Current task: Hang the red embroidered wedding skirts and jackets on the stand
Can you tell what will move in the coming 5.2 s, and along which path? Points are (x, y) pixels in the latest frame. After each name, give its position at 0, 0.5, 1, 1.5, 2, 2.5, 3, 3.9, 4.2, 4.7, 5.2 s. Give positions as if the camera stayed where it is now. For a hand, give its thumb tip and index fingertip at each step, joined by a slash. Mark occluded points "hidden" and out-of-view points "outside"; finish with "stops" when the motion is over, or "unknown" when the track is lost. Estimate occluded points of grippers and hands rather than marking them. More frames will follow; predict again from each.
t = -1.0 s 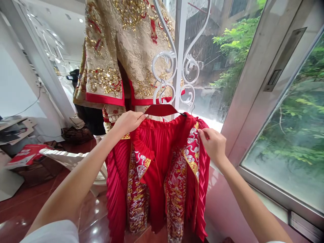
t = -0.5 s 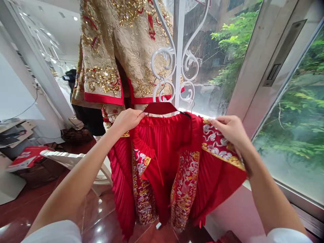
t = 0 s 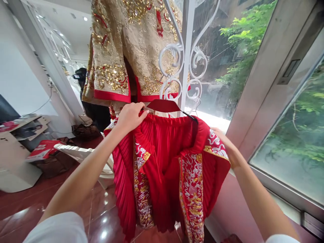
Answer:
red embroidered pleated skirt: (166, 167) (163, 165) (168, 164) (164, 171) (164, 167) (163, 159) (165, 156) (161, 157) (164, 157) (172, 163) (179, 162)
left hand: (148, 112)/(144, 109) (141, 126)/(139, 131) (129, 121)/(131, 127) unknown
right hand: (207, 131)/(202, 133) (198, 114)/(194, 117) (195, 110)/(196, 119) (192, 117)/(191, 123) (190, 123)/(190, 119) (172, 158)/(175, 160) (191, 159)/(191, 155) (194, 113)/(195, 115) (192, 112)/(197, 119) (193, 112)/(202, 120) (194, 111)/(202, 116)

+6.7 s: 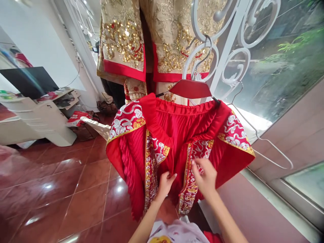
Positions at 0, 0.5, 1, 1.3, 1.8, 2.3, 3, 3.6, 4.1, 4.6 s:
left hand: (176, 173)/(174, 178) (177, 181)/(180, 184) (177, 188)/(180, 187) (175, 187)/(178, 187) (177, 182)/(179, 182) (175, 178)/(177, 181) (184, 138)/(182, 138) (181, 151)/(184, 155) (196, 219)/(200, 213) (182, 198)/(188, 192)
right hand: (194, 162)/(192, 163) (178, 181)/(179, 185) (180, 185)/(181, 191) (179, 184)/(178, 190) (182, 168)/(180, 173) (182, 149)/(179, 155) (185, 156)/(185, 155) (186, 161)/(185, 163) (187, 164)/(190, 175) (188, 178)/(190, 179)

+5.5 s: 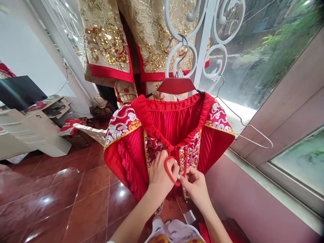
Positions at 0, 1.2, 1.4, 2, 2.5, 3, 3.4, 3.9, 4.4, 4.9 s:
red embroidered pleated skirt: (171, 143) (171, 144) (170, 144) (171, 144) (172, 148) (171, 151) (170, 155) (170, 162) (171, 163) (170, 156)
left hand: (173, 162)/(174, 167) (161, 173)/(160, 158) (158, 169)/(161, 160) (120, 165)/(120, 168) (110, 151)/(109, 151) (172, 139)/(169, 138) (172, 131)/(172, 134) (135, 117)/(127, 118) (161, 112)/(160, 110) (182, 120)/(178, 125)
right hand: (177, 176)/(182, 178) (172, 179)/(177, 178) (171, 179)/(176, 179) (190, 163)/(189, 149) (195, 140)/(195, 140) (184, 134)/(183, 134) (184, 130)/(186, 129) (209, 113)/(215, 112) (196, 132)/(190, 134) (183, 117)/(176, 118)

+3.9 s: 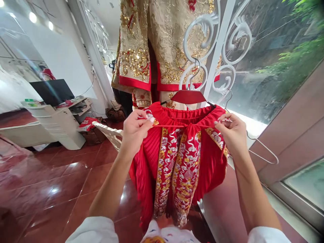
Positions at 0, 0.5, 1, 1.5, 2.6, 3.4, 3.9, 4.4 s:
left hand: (152, 119)/(146, 120) (173, 117)/(172, 116) (190, 126)/(186, 131) (187, 128)/(187, 128) (182, 124)/(180, 124) (187, 115)/(187, 113) (179, 118)/(181, 115) (157, 115)/(155, 105)
right hand: (215, 123)/(220, 121) (202, 138)/(197, 140) (191, 124)/(184, 124) (191, 125)/(186, 128) (206, 127)/(205, 121) (215, 112)/(211, 119) (213, 112)/(212, 122) (218, 106)/(215, 104)

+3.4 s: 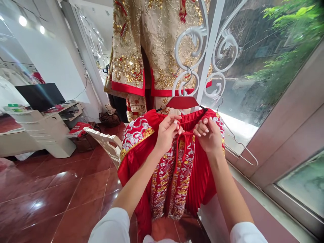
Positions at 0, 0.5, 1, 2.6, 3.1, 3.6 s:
left hand: (180, 121)/(180, 119) (173, 124)/(175, 121) (150, 121)/(148, 111) (136, 114)/(138, 111) (142, 113)/(145, 107) (143, 105)/(145, 108)
right hand: (208, 117)/(204, 124) (205, 118)/(205, 128) (211, 111)/(208, 110) (220, 119)/(214, 125) (210, 125)/(208, 117) (212, 109)/(210, 116)

